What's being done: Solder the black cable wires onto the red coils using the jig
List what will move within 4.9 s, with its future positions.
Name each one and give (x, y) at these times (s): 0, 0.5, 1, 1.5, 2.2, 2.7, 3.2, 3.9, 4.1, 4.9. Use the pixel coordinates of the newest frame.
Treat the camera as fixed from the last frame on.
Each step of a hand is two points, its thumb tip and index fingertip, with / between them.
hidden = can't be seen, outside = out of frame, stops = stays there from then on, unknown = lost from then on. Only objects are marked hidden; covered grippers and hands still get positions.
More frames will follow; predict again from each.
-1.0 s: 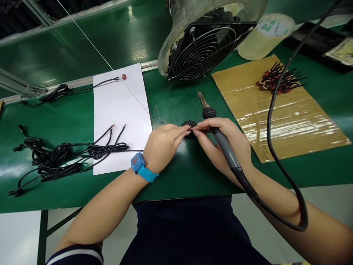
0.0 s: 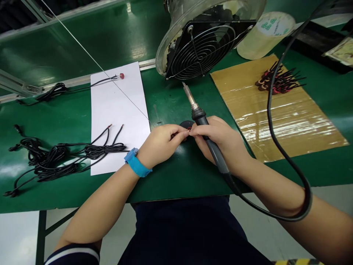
soldering iron: (210, 140) (228, 132) (203, 136) (229, 133) (226, 136) (217, 138) (224, 137) (261, 172) (258, 172) (265, 173)
bundled black cable: (104, 150) (104, 150) (103, 150) (102, 151) (102, 151) (104, 150) (107, 150) (111, 150) stops
thin silver solder wire: (113, 81) (112, 81) (111, 80) (108, 78) (111, 79) (112, 82) (113, 83) (116, 85) stops
right hand: (196, 135)/(188, 134) (202, 129)/(206, 122) (198, 134)/(187, 132) (201, 130)/(204, 119) (197, 135)/(201, 121) (193, 133)/(197, 125) (203, 133)/(200, 129) (226, 165)/(238, 149) (225, 165)/(233, 150) (230, 167)/(244, 149)

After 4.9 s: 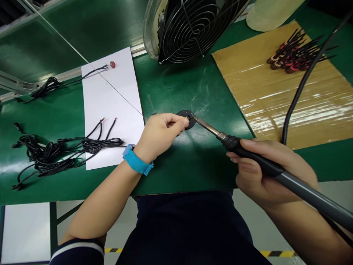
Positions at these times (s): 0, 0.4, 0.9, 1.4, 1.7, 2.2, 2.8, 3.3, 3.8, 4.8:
soldering iron: (268, 166) (264, 165) (260, 164) (272, 163) (260, 158) (204, 126) (207, 118) (263, 109) (264, 114) (241, 139)
bundled black cable: (101, 144) (101, 144) (101, 144) (101, 144) (101, 145) (97, 146) (96, 147) (86, 152) stops
small red coil: (188, 119) (188, 119) (188, 119) (188, 119) (188, 119) (184, 119) (187, 118) (205, 119) (216, 118) (207, 118)
thin silver solder wire: (100, 75) (100, 74) (101, 74) (101, 75) (101, 71) (93, 68) (83, 61) (69, 58) stops
left hand: (187, 122)/(188, 127) (187, 122)/(187, 127) (187, 122)/(188, 127) (187, 121)/(188, 128) (186, 120)/(188, 125) (174, 116)/(176, 120) (176, 124)/(172, 128) (180, 127)/(159, 131) (183, 131)/(160, 137) (183, 129)/(158, 137)
right hand: (229, 159)/(243, 140) (227, 158)/(240, 139) (226, 158)/(235, 139) (234, 159)/(253, 140) (222, 140)/(225, 124) (185, 126)/(188, 120) (190, 126)/(195, 115) (204, 131)/(231, 100) (212, 129)/(214, 106) (214, 132)/(190, 119)

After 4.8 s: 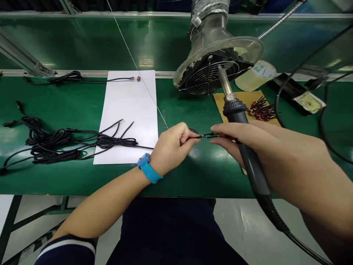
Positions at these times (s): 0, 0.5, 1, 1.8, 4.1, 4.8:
soldering iron: (247, 151) (251, 143) (249, 136) (249, 138) (242, 98) (139, 89)
bundled black cable: (115, 142) (114, 142) (115, 142) (117, 140) (33, 55) (62, 93)
small red coil: (222, 135) (224, 132) (224, 136) (225, 137) hidden (135, 90)
left hand: (198, 140)/(181, 142) (198, 140)/(179, 141) (196, 140)/(182, 147) (197, 141)/(187, 154) outside (28, 111)/(17, 112)
right hand: (227, 145)/(213, 133) (217, 138)/(213, 126) (213, 138)/(215, 124) (207, 139)/(211, 125) (193, 106)/(205, 93) (135, 91)/(133, 85)

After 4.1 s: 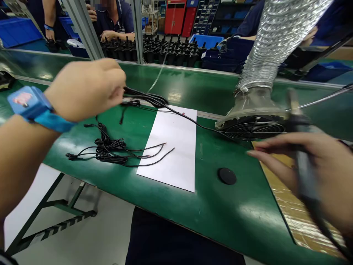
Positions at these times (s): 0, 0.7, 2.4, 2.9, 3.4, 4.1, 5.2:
soldering iron: (303, 162) (184, 121) outside outside (334, 198) (268, 190) (260, 191)
bundled black cable: (145, 97) (129, 111) (131, 107) stops
bundled black cable: hidden hidden (175, 171) (162, 169) (149, 166) (154, 160) (154, 160)
small red coil: hidden hidden hidden hidden (295, 183) (238, 173) (242, 174)
left hand: (117, 88)/(111, 95) (117, 122)/(110, 121) (186, 153)/(189, 152) unknown
right hand: (250, 154)/(260, 146) (181, 121)/(180, 116) outside (334, 184)/(347, 179) (296, 187)/(314, 185) (246, 182)/(256, 181) (247, 180)/(248, 183)

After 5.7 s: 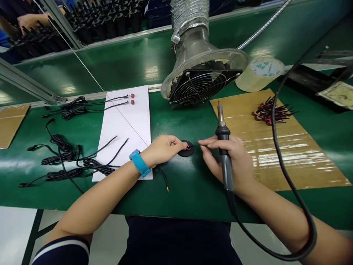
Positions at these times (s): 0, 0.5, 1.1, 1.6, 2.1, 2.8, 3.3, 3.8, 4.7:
soldering iron: (225, 156) (216, 157) (219, 163) (213, 174) (196, 172) (209, 172) (219, 166) (219, 170) (244, 182)
thin silver solder wire: (108, 94) (108, 94) (108, 94) (108, 94) (108, 94) (113, 97) (118, 88) (124, 91) (122, 96)
left hand: (188, 144)/(184, 152) (174, 177)/(177, 167) (174, 162)/(177, 160) (178, 161)/(181, 157) (174, 158)/(177, 163) (180, 161)/(181, 154) (177, 156)/(179, 151) (180, 158)/(183, 157) (177, 149)/(179, 155)
right hand: (203, 149)/(209, 148) (198, 150)/(199, 149) (201, 156)/(197, 156) (184, 164)/(191, 166) (184, 164)/(181, 169) (180, 160)/(188, 156) (183, 157)/(199, 152) (185, 160)/(205, 155) (216, 166)/(222, 149)

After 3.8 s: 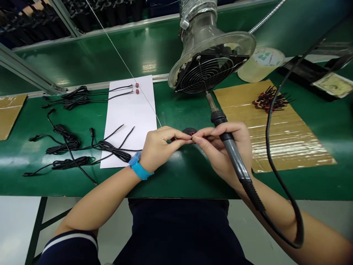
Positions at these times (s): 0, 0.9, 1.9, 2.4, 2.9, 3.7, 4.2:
soldering iron: (229, 146) (252, 155) (242, 163) (245, 164) (244, 160) (224, 149) (218, 148)
bundled black cable: (114, 150) (116, 150) (121, 149) stops
thin silver solder wire: (132, 77) (130, 84) (142, 85) (143, 88) (143, 88) (142, 81) (136, 84)
left hand: (189, 140)/(192, 139) (184, 134)/(185, 140) (187, 134)/(190, 135) (187, 134)/(191, 135) (187, 134)/(190, 135) (189, 139)/(192, 135) (190, 139)/(192, 141)
right hand: (195, 141)/(215, 134) (223, 146)/(232, 127) (218, 152)/(221, 149) (221, 151)/(223, 149) (218, 152)/(223, 141) (199, 139)/(201, 132) (197, 140)/(199, 135)

